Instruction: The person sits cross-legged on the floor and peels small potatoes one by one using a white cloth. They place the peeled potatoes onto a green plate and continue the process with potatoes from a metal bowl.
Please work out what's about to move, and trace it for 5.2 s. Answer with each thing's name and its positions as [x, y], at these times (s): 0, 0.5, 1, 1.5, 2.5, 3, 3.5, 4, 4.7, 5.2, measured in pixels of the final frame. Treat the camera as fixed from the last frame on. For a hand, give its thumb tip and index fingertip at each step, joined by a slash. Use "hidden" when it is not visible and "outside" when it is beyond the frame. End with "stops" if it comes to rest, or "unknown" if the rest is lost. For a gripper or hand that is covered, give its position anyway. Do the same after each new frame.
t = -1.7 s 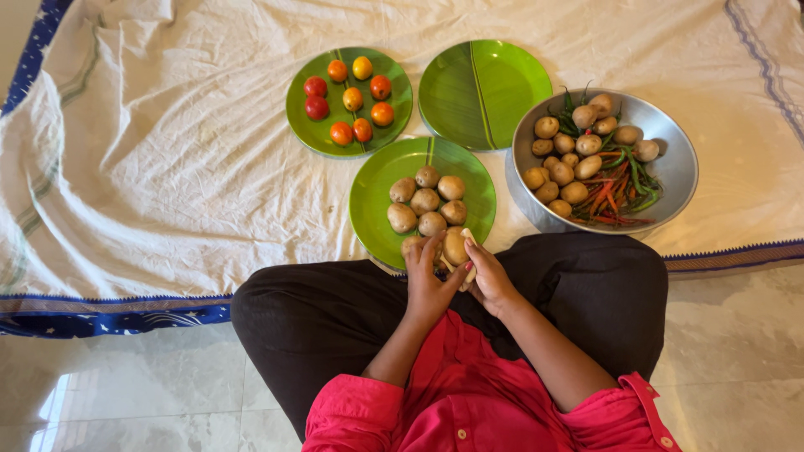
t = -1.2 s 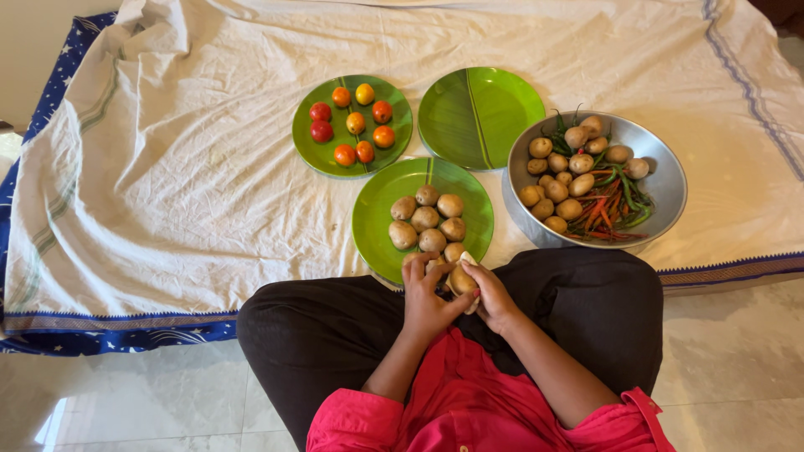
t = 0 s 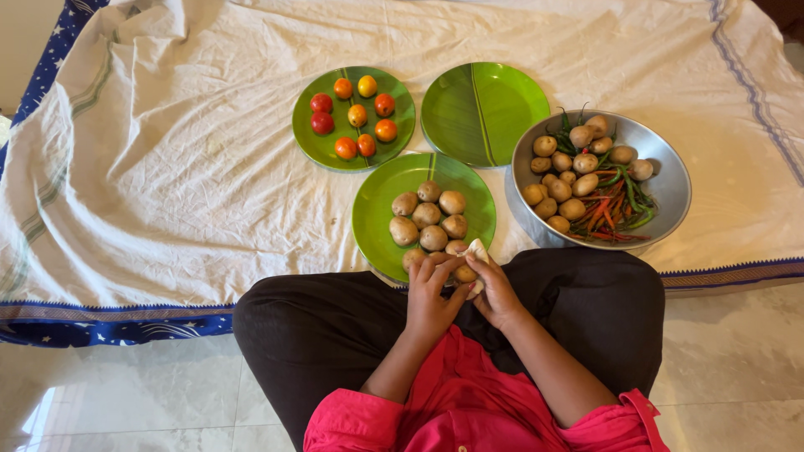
small white cloth: [477, 254] [471, 259] [469, 300] [472, 268] [485, 261] [458, 279] [468, 271] [479, 264] [463, 258] [460, 261]
small oval potato: [466, 271] [466, 277] [460, 279] [460, 276] [474, 277] [447, 302] [454, 291] [465, 281] [453, 275] [456, 279]
left hand: [469, 284]/[463, 257] [477, 290]/[463, 263] [471, 286]/[456, 261] [471, 290]/[456, 256] [497, 364]/[497, 361] [499, 367]/[497, 364] [504, 374]/[505, 367] [507, 376]/[511, 367] [452, 280]/[439, 270] [469, 302]/[451, 260]
right hand: [473, 256]/[459, 249] [472, 259]/[454, 257] [467, 260]/[450, 273] [474, 252]/[455, 254] [478, 261]/[472, 250] [446, 286]/[439, 272] [451, 277]/[449, 260] [464, 266]/[463, 256] [463, 260]/[448, 254] [456, 273]/[445, 257]

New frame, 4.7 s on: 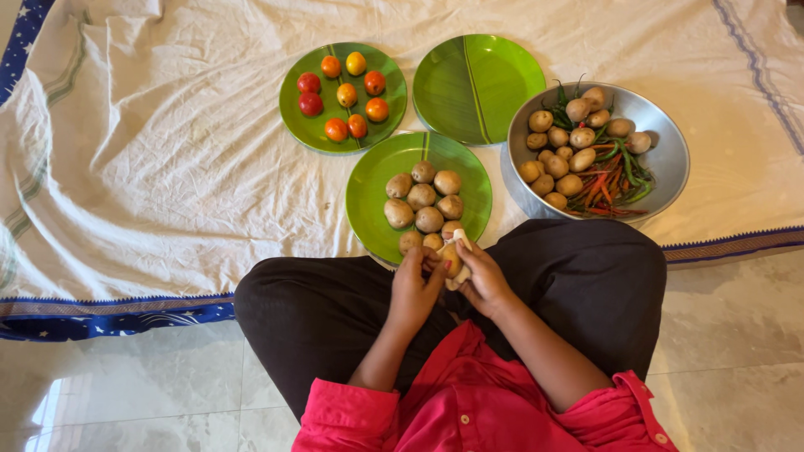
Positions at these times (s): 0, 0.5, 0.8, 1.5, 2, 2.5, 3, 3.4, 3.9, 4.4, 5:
left hand: [449, 264]/[437, 254] [467, 286]/[448, 244] [464, 282]/[441, 241] [460, 276]/[436, 238] [452, 279]/[441, 235] [455, 270]/[435, 236] [448, 272]/[445, 244] [454, 273]/[445, 243] [450, 267]/[427, 238] [441, 274]/[449, 245] [435, 260]/[421, 239]
right hand: [461, 243]/[445, 237] [453, 256]/[443, 241] [461, 247]/[444, 238] [460, 243]/[441, 240] [450, 252]/[440, 237] [467, 239]/[448, 241] [466, 240]/[439, 255] [466, 247]/[449, 241] [459, 251]/[444, 241] [465, 246]/[444, 254] [455, 247]/[438, 241]

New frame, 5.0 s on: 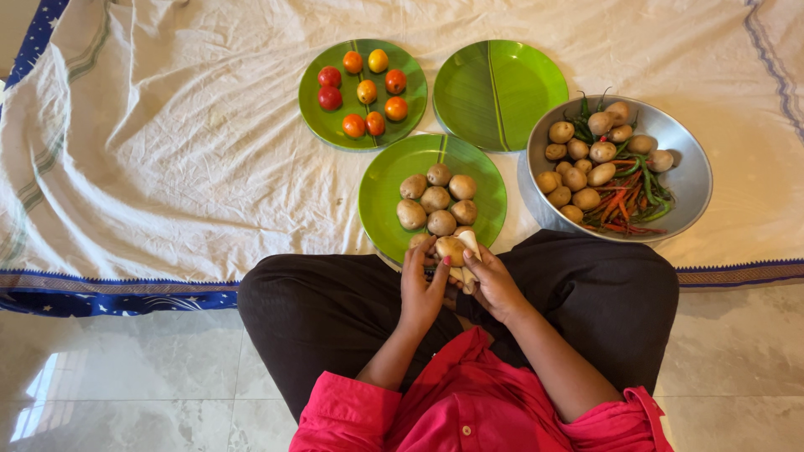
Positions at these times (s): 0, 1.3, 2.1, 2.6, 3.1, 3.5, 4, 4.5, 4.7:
small white cloth: [469, 245] [518, 217] [511, 222] [505, 224] [504, 224] [498, 223] [494, 226] [512, 201] [589, 154]
small oval potato: [452, 251] [499, 216] [490, 226] stops
left hand: [447, 261]/[434, 238] [458, 269]/[451, 245] [460, 272]/[454, 248] [459, 272]/[444, 244] [457, 273]/[435, 242] [459, 275]/[440, 240] [457, 270]/[447, 245] stops
right hand: [468, 249]/[451, 242] [510, 220]/[508, 209] [501, 227]/[512, 213] [482, 230]/[504, 215] [484, 226]/[504, 216] [486, 223]/[502, 214] [489, 229]/[499, 215] [504, 211]/[508, 199] [578, 161]/[601, 144]

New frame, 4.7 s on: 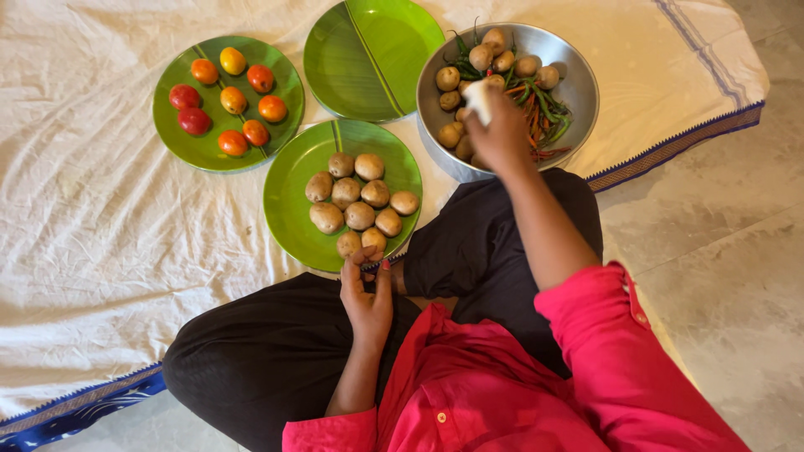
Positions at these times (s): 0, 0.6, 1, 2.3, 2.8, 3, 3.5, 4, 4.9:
small white cloth: [477, 99] [496, 97] [478, 116] [386, 247] [398, 231] [399, 229] [390, 235] stops
small oblong potato: [496, 109] [492, 107] [454, 125] [390, 259] [384, 251] [385, 250] [394, 250] [381, 247] [391, 249]
left hand: [384, 264]/[372, 248] [397, 267]/[383, 247] [400, 266]/[385, 247] [404, 279]/[371, 253] [385, 265]/[362, 247] [384, 265]/[372, 252] [400, 274]/[380, 252] [387, 266]/[356, 249] [395, 272]/[378, 248]
right hand: [470, 110]/[485, 86] [481, 113]/[506, 99] [459, 125]/[467, 105] [379, 283]/[361, 242] [394, 238]/[377, 237] [398, 235]/[378, 235] [388, 252]/[373, 234] [392, 239]/[372, 232] [384, 252]/[372, 237]

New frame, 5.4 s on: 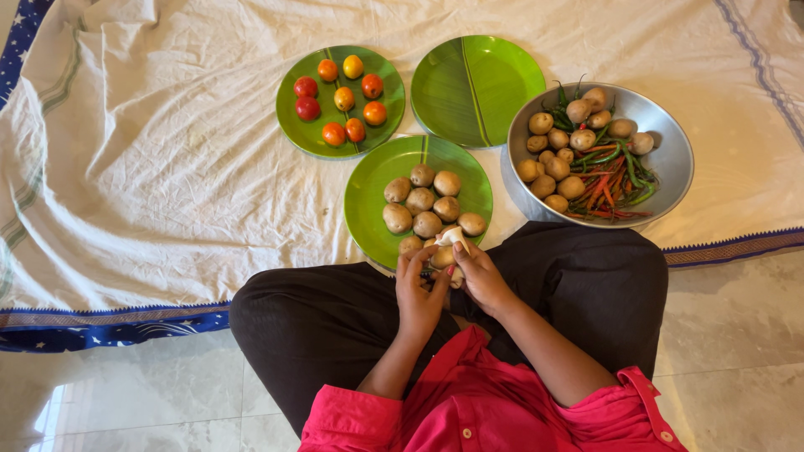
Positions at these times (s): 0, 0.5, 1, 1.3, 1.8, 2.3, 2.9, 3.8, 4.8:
right hand: [459, 243]/[439, 240] [462, 240]/[445, 238] [445, 254]/[436, 241] [458, 244]/[441, 239] [469, 236]/[445, 240] [443, 260]/[447, 232] [456, 247]/[441, 244] [444, 259]/[439, 239] [452, 252]/[441, 239]

